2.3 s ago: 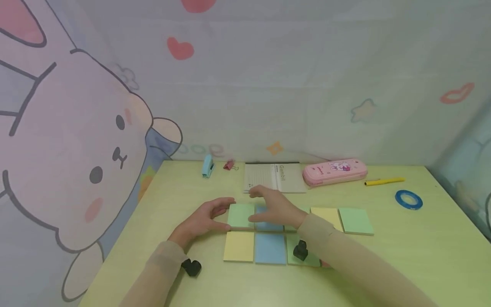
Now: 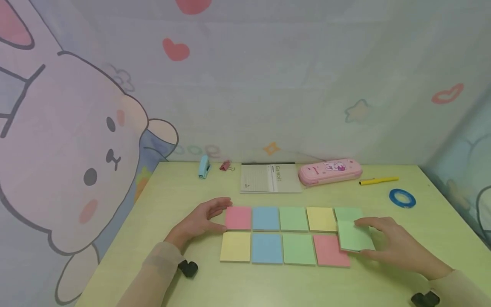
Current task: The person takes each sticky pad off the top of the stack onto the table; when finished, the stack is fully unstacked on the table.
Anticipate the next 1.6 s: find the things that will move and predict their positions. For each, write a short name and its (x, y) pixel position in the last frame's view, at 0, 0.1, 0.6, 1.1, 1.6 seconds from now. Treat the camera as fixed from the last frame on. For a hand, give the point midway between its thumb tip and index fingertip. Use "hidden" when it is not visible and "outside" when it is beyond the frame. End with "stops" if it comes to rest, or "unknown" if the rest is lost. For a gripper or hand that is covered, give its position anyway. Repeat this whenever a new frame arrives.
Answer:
green sticky note pad: (356, 235) (363, 239) (371, 254) (365, 252) (364, 252)
right hand: (347, 232) (354, 235) (364, 253) (360, 251) (359, 252)

